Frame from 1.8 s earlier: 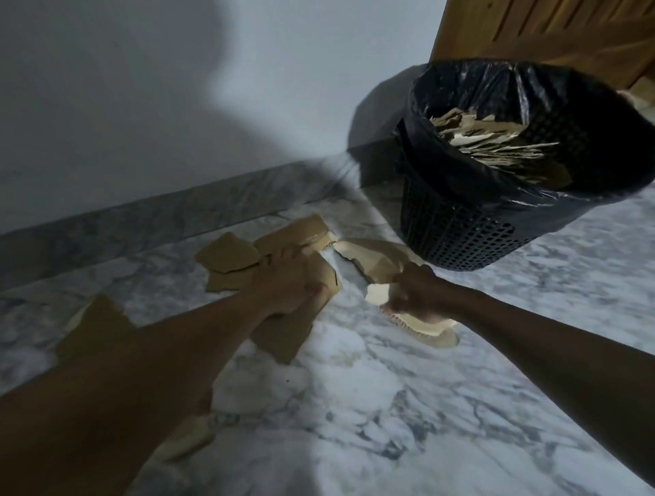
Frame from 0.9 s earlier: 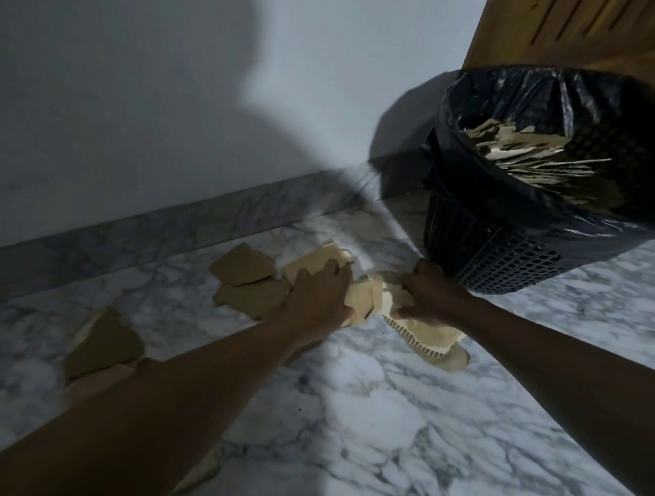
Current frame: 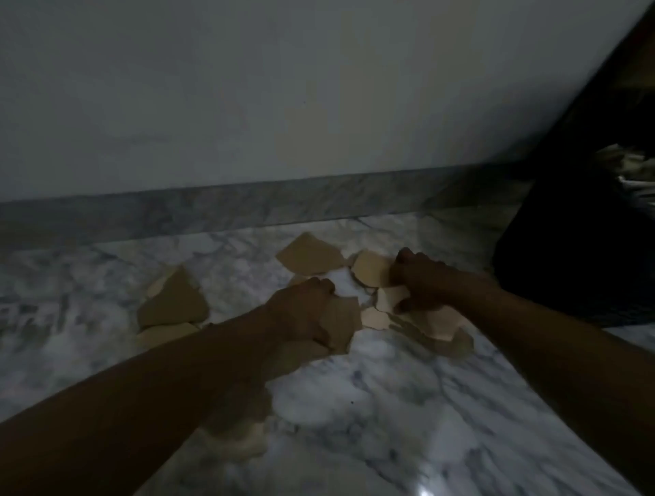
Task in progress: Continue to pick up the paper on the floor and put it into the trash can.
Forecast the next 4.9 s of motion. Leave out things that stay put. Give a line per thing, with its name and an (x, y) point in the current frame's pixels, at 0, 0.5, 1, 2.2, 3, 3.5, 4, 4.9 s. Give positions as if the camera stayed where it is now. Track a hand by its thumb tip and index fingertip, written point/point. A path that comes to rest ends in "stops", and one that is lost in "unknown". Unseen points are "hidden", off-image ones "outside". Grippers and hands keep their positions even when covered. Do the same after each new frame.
bunch of flat brown cardboard scraps: (322, 332) (332, 332) (240, 407) (196, 314) (136, 466) (151, 399) (132, 390) (331, 234)
bunch of pale corrugated cardboard scraps: (420, 312) (431, 307) (412, 326) (322, 292) (289, 317) (244, 307) (225, 314) (411, 263)
triangular cardboard scrap: (172, 299) (172, 299) (172, 299) (199, 274) hidden hidden hidden hidden
oblong cardboard scrap: (372, 268) (376, 272) (367, 286) hidden hidden hidden hidden hidden
long jagged cardboard scrap: hidden hidden (29, 494) (29, 494) outside (114, 455) (86, 384) hidden
left hand: (330, 339)/(329, 289) (345, 336)/(327, 306) (249, 414)/(227, 342) (212, 301)/(167, 278) (146, 473)/(130, 401) (160, 380)/(137, 346) (146, 359)/(111, 351) (331, 186)/(311, 181)
right hand: (396, 310)/(393, 280) (404, 298)/(402, 277) (387, 320)/(402, 294) (292, 276)/(315, 252) (254, 309)/(250, 246) (208, 293)/(226, 275) (185, 310)/(198, 257) (394, 197)/(405, 176)

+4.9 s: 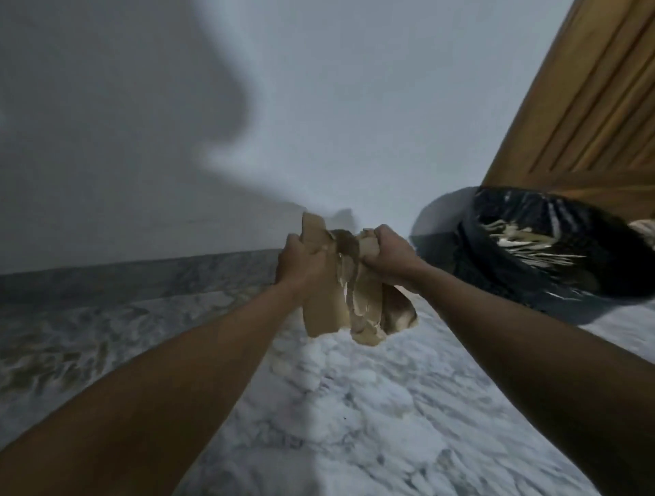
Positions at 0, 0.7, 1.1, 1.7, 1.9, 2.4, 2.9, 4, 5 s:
black mesh trash can with liner: (553, 256) (553, 256) (553, 256) (553, 256) (553, 256) (553, 256) (553, 256) (540, 263) (637, 261)
bunch of flat brown cardboard scraps: (323, 278) (601, 117) (546, 182) (580, 186) (585, 180) (552, 199) (559, 210) hidden hidden
bunch of pale corrugated cardboard scraps: (377, 295) outside (640, 200) (639, 235) (644, 226) (595, 231) (587, 244) hidden hidden
left hand: (322, 247)/(310, 245) (627, 73)/(603, 59) (564, 154)/(547, 131) (583, 185)/(559, 156) (577, 187)/(565, 169) (539, 206)/(534, 191) (568, 225)/(531, 220) (489, 218)/(483, 205) (575, 233)/(576, 219)
right hand: (361, 252)/(367, 240) outside outside outside outside (612, 244)/(627, 239) (586, 269)/(602, 260) (626, 287)/(640, 275) outside

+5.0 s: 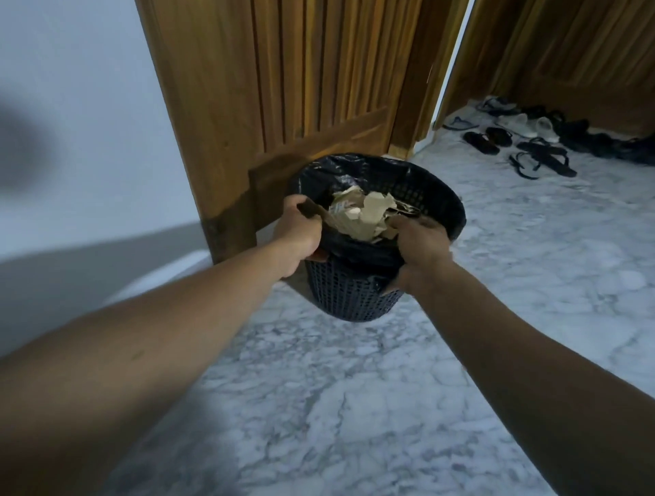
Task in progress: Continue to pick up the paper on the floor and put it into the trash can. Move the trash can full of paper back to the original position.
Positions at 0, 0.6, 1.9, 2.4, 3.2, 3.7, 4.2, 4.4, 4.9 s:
black mesh trash can with liner: (368, 235) (359, 211) hidden hidden hidden hidden hidden outside outside
left hand: (315, 218)/(310, 200) (313, 246)/(294, 212) unknown
right hand: (389, 217)/(412, 219) (391, 246)/(422, 212) unknown

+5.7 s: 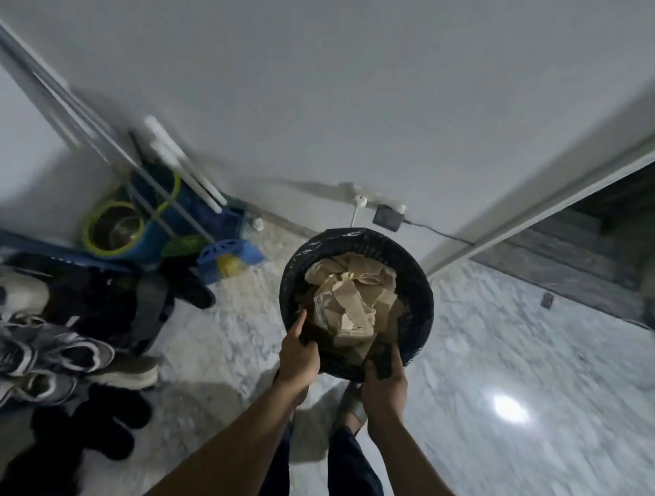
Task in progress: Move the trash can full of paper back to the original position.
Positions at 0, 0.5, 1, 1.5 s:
black mesh trash can with liner: (356, 304) (358, 304) (368, 299) (379, 291)
left hand: (311, 343)/(305, 310) (329, 331)/(329, 310) (334, 327)/(323, 298) (345, 318)/(332, 297)
right hand: (370, 366)/(394, 343) (368, 340)/(384, 328) (379, 345)/(404, 330) (386, 340)/(409, 318)

